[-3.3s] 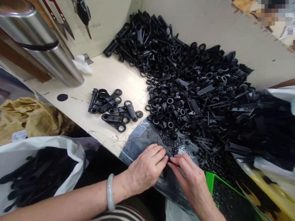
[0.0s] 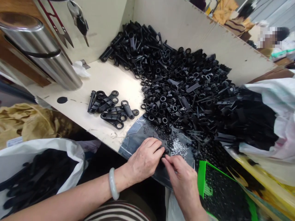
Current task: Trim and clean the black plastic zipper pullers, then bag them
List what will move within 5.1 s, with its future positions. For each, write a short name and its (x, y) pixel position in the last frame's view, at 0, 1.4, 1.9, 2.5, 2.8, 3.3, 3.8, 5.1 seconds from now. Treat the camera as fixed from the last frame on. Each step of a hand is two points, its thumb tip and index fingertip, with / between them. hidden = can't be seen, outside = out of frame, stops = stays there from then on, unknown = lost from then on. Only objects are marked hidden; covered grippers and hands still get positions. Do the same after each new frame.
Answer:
small round black cap: (164, 157) (163, 164) (161, 163) hidden hidden hidden hidden hidden
left hand: (159, 154)/(165, 151) (160, 155)/(165, 150) (159, 155)/(164, 150) (159, 155)/(165, 151) (159, 154)/(166, 150) (160, 154)/(167, 150) (159, 153)/(168, 151) (170, 155)/(174, 149)
right hand: (166, 159)/(164, 163) (167, 169)/(163, 165) (164, 169)/(163, 166) (166, 158)/(164, 162) (167, 156)/(164, 158) unknown

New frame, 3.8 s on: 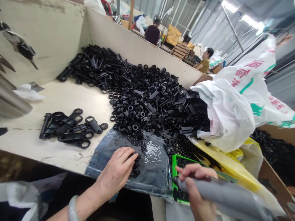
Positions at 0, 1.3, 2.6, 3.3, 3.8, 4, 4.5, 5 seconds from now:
grey electric screwdriver: (230, 198) (170, 151) (152, 146) (140, 146) (136, 141) (139, 142) (158, 154) (176, 158)
left hand: (130, 161)/(139, 156) (137, 159)/(140, 152) (138, 156)/(142, 151) (138, 158)/(140, 156) (137, 157)/(139, 157) (137, 157)/(138, 158) (137, 158)/(139, 157) (135, 158)/(141, 152)
right hand: (185, 174)/(197, 177) (168, 147)/(175, 149) (156, 144)/(163, 144) (147, 146)/(154, 145) (143, 144)/(151, 144) (142, 145)/(150, 146) (156, 149)/(162, 147) (167, 153)/(172, 154)

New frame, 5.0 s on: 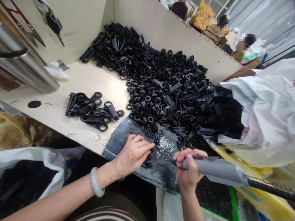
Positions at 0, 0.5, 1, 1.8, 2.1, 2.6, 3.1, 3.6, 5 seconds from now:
grey electric screwdriver: (214, 168) (220, 173) (210, 176) (201, 170) (199, 168) (197, 168) (226, 180) (208, 166) (201, 193)
left hand: (150, 150)/(156, 145) (143, 154)/(154, 151) (150, 160)/(152, 154) (150, 157)/(151, 160) (150, 157)/(150, 161) (150, 157)/(149, 160) (150, 158)/(151, 157) (141, 159)/(153, 156) (151, 171)/(151, 163)
right hand: (187, 154)/(193, 156) (190, 156)/(197, 158) (179, 157)/(184, 160) (170, 154)/(176, 157) (169, 152)/(175, 156) (162, 152)/(168, 156) (191, 159)/(198, 157) (182, 151)/(188, 154) (179, 176)/(182, 177)

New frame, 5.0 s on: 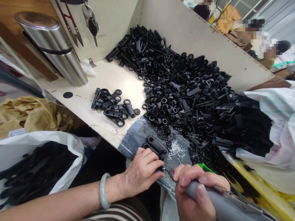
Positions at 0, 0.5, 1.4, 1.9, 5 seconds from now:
grey electric screwdriver: (228, 205) (230, 207) (225, 202) (222, 201) hidden
left hand: (164, 173)/(164, 164) (164, 169)/(165, 170) (164, 170)/(163, 170) (164, 169)/(159, 174) unknown
right hand: (202, 183)/(205, 184) (202, 182)/(205, 185) (195, 177)/(199, 180) (193, 174)/(199, 180) (132, 115)/(130, 113)

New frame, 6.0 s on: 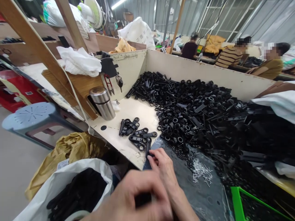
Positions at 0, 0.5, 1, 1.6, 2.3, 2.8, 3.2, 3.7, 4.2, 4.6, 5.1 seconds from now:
black plastic puller with ring end: (148, 148) (149, 138) stops
black plastic puller with round cap: (149, 135) (148, 135) (147, 141) (155, 169) (151, 157) (151, 158) (150, 156) (149, 153) (148, 157) stops
left hand: (150, 195)/(151, 193) (144, 161)/(145, 167) (138, 154)/(139, 159) (157, 170)/(159, 169) (153, 158)/(157, 149) (153, 157)/(157, 144) (155, 157)/(160, 147) (153, 157)/(160, 154) (176, 166)/(180, 171) (172, 165)/(171, 175) (174, 170)/(177, 171)
right hand: (151, 156)/(148, 152) (155, 135)/(154, 135) (156, 139)/(157, 148) (181, 163)/(176, 159) (179, 157)/(173, 154) (177, 154)/(172, 153) (175, 160)/(171, 161) (175, 160)/(173, 162) (181, 166)/(179, 169) (186, 166)/(180, 161) (197, 171)/(189, 164)

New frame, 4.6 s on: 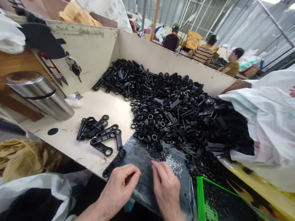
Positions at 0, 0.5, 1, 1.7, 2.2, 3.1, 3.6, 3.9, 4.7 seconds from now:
tiny black plastic ring: hidden hidden hidden (144, 177) (147, 183) (145, 185) (144, 181) stops
left hand: (140, 171)/(140, 182) (143, 174)/(147, 174) (143, 172)/(147, 175) (144, 176)/(146, 186) (146, 180)/(150, 191) (143, 183)/(144, 188) (141, 182)/(144, 189) (142, 183)/(142, 186) (144, 180)/(143, 185)
right hand: (157, 167)/(152, 162) (167, 171)/(160, 165) (158, 169)/(155, 170) (149, 177)/(149, 176) (150, 181)/(150, 183) (149, 191)/(144, 191) (148, 185)/(145, 185) (147, 184)/(144, 181) (148, 183)/(145, 182)

